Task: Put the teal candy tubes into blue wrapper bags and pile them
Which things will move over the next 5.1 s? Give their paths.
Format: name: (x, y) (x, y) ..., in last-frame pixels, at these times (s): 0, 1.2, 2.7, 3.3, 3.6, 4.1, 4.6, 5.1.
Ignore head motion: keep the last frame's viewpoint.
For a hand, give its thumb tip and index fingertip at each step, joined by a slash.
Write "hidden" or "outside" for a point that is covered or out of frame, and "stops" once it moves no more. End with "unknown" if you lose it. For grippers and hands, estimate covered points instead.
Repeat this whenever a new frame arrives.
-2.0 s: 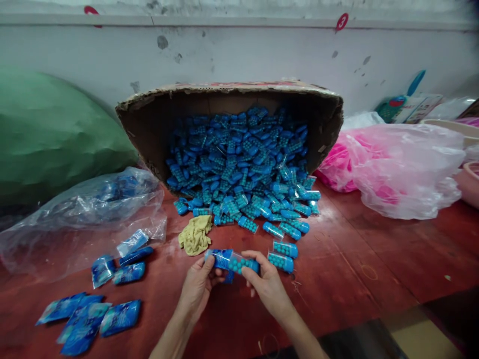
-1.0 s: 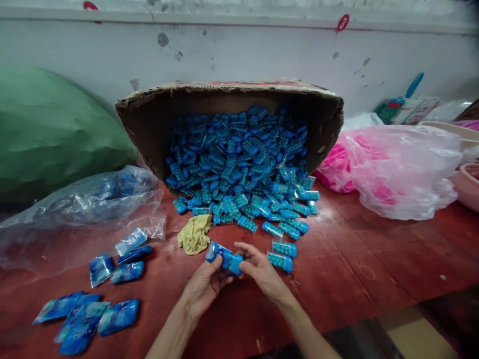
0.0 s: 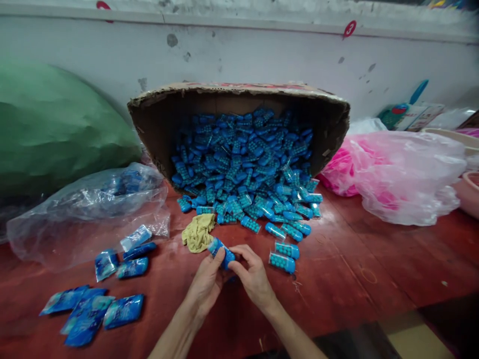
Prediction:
teal candy tube: (225, 256) (224, 261) (164, 248) (145, 250) stops
blue wrapper bag: (220, 252) (220, 259) (164, 248) (145, 250) stops
blue wrapper bag: hidden hidden (222, 263) (221, 256) (224, 253) (223, 247) stops
left hand: (226, 249)/(229, 254) (214, 247)/(215, 244) (153, 252)/(171, 245) (214, 254)/(208, 249) (221, 256)/(222, 258) (227, 246)/(225, 251) stops
right hand: (231, 262)/(227, 252) (227, 263)/(228, 252) (234, 258)/(231, 248) (231, 256)/(228, 257) (229, 259)/(229, 243) (229, 245)/(232, 252) stops

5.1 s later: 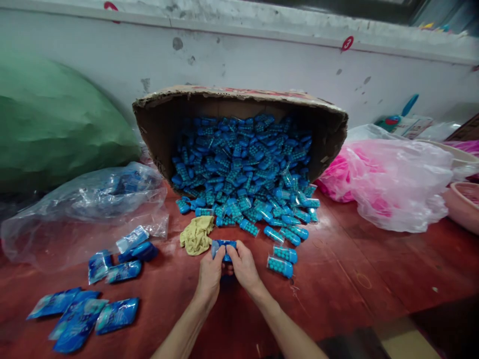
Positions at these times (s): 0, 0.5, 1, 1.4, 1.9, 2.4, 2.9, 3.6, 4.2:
blue wrapper bag: (224, 249) (223, 250) (210, 252) (187, 255) (214, 261) (216, 258) (217, 262) (226, 257) (218, 260)
left hand: (227, 247)/(226, 251) (225, 246)/(223, 253) (211, 251)/(207, 256) (190, 256)/(185, 259) (216, 255)/(211, 267) (218, 258)/(217, 258) (221, 260)/(222, 266) (193, 230)/(194, 236) (220, 256)/(217, 265)
right hand: (229, 247)/(231, 254) (229, 245)/(229, 255) (229, 232)/(227, 228) (199, 233)/(197, 235) (244, 235)/(244, 221) (217, 258)/(222, 261) (222, 257)/(224, 268) (231, 250)/(234, 261) (232, 244)/(232, 241)

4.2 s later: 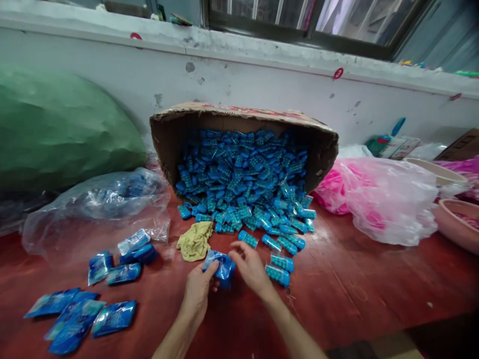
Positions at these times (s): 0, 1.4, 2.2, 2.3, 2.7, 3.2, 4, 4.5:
teal candy tube: (249, 238) (237, 258) (240, 257) (241, 257) (239, 259) (236, 264) (229, 265) (229, 267)
left hand: (220, 260)/(216, 269) (210, 258)/(213, 264) (213, 252)/(215, 262) (213, 252)/(216, 263) (213, 253)/(215, 261) (216, 253)/(216, 257) (228, 260)/(227, 258) (229, 264)/(233, 260)
right hand: (232, 249)/(231, 246) (242, 262)/(249, 252) (247, 261)/(254, 255) (246, 262)/(253, 256) (244, 266)/(250, 259) (241, 266)/(247, 261) (233, 273)/(235, 262) (232, 281)/(233, 257)

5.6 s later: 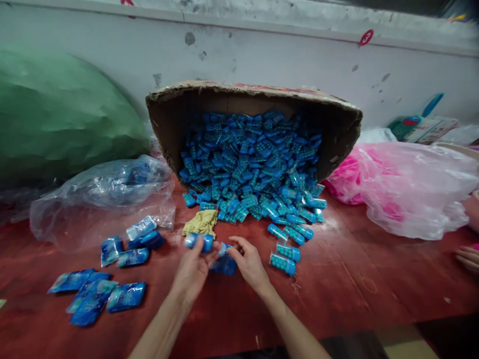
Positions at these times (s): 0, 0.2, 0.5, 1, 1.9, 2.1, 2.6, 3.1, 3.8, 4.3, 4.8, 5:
teal candy tube: (201, 242) (150, 247) stops
blue wrapper bag: (198, 241) (149, 247) stops
teal candy tube: (283, 264) (283, 264) (283, 264) (283, 264) (283, 264) (283, 264) (284, 257) (256, 255) (243, 259) (234, 254) stops
blue wrapper bag: hidden (227, 252) (221, 254) (226, 250) (227, 242) (228, 243) (229, 248) (227, 251) (226, 252) (222, 245) (226, 250) (227, 251)
left hand: (198, 239)/(206, 240) (154, 249)/(175, 243) (208, 249)/(208, 250) (226, 249)/(226, 249) (229, 242)/(227, 246) (232, 242)/(229, 247) (228, 242)/(225, 251) (222, 245)/(222, 258) (226, 246)/(224, 251) (226, 245)/(228, 249) (231, 254)/(236, 254) (234, 252)/(240, 252)
right hand: (230, 248)/(227, 241) (229, 259)/(229, 248) (230, 255)/(229, 254) (227, 256)/(227, 244) (230, 242)/(230, 247) (232, 241)/(232, 247) (267, 255)/(267, 255) (250, 250)/(247, 243) (239, 250)/(241, 241) (236, 259)/(233, 245) (235, 268)/(231, 236) (235, 263)/(231, 238)

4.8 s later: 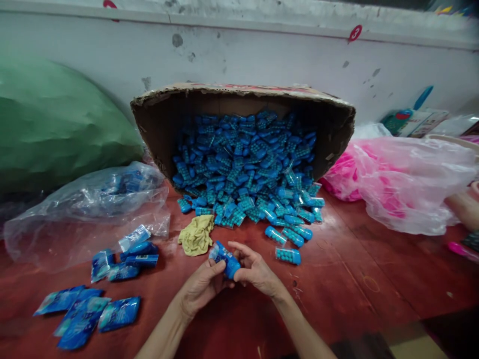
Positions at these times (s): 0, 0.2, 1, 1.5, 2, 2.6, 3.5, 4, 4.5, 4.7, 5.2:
teal candy tube: (229, 264) (230, 264) (228, 265) (229, 265) (228, 270) (228, 265) (225, 266) (216, 271) (211, 279) (213, 266) (214, 261)
blue wrapper bag: (222, 258) (224, 259) (222, 260) (223, 261) (223, 264) (223, 261) (220, 263) (209, 267) (204, 273) (206, 263) (208, 258)
left hand: (228, 262)/(234, 262) (231, 261)/(238, 260) (225, 260)/(229, 254) (227, 258)/(231, 257) (228, 262)/(231, 256) (229, 261)/(232, 259) (219, 256)/(221, 257) (213, 260)/(217, 264) (216, 272)/(222, 267) (220, 262)/(224, 260) (217, 254)/(222, 262)
right hand: (233, 278)/(227, 244) (233, 272)/(228, 245) (232, 274)/(232, 249) (232, 272)/(232, 249) (229, 283)/(231, 250) (230, 275)/(231, 255) (232, 269)/(231, 257) (224, 278)/(224, 268) (219, 287)/(217, 264) (221, 273)/(218, 258) (223, 260)/(222, 258)

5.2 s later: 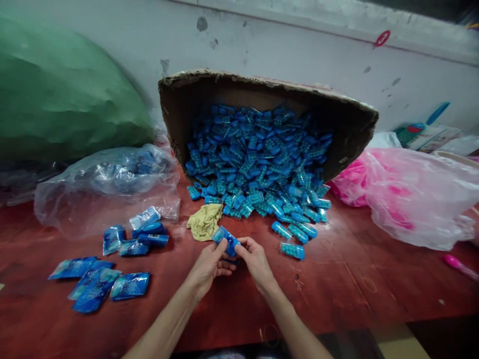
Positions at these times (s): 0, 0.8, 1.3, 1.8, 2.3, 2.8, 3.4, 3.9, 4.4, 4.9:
teal candy tube: (230, 244) (230, 252) (206, 252) (160, 259) stops
blue wrapper bag: (225, 240) (226, 249) (203, 250) (160, 259) stops
blue wrapper bag: hidden hidden hidden (222, 258) (229, 248) (228, 247) (231, 238) (235, 238) (237, 224) (235, 243)
left hand: (229, 240)/(232, 248) (231, 249)/(233, 250) (199, 247)/(208, 249) (189, 241)/(193, 239) (220, 258)/(218, 244) (228, 249)/(229, 249) (233, 237)/(231, 247) (237, 235)/(234, 238) (236, 222)/(232, 228) (232, 239)/(232, 245)
right hand: (234, 246)/(232, 244) (234, 255)/(233, 243) (231, 254)/(228, 245) (204, 231)/(207, 218) (232, 256)/(230, 249) (231, 254)/(229, 243) (235, 237)/(234, 245) (239, 233)/(238, 243) (240, 208)/(241, 211) (254, 234)/(248, 221)

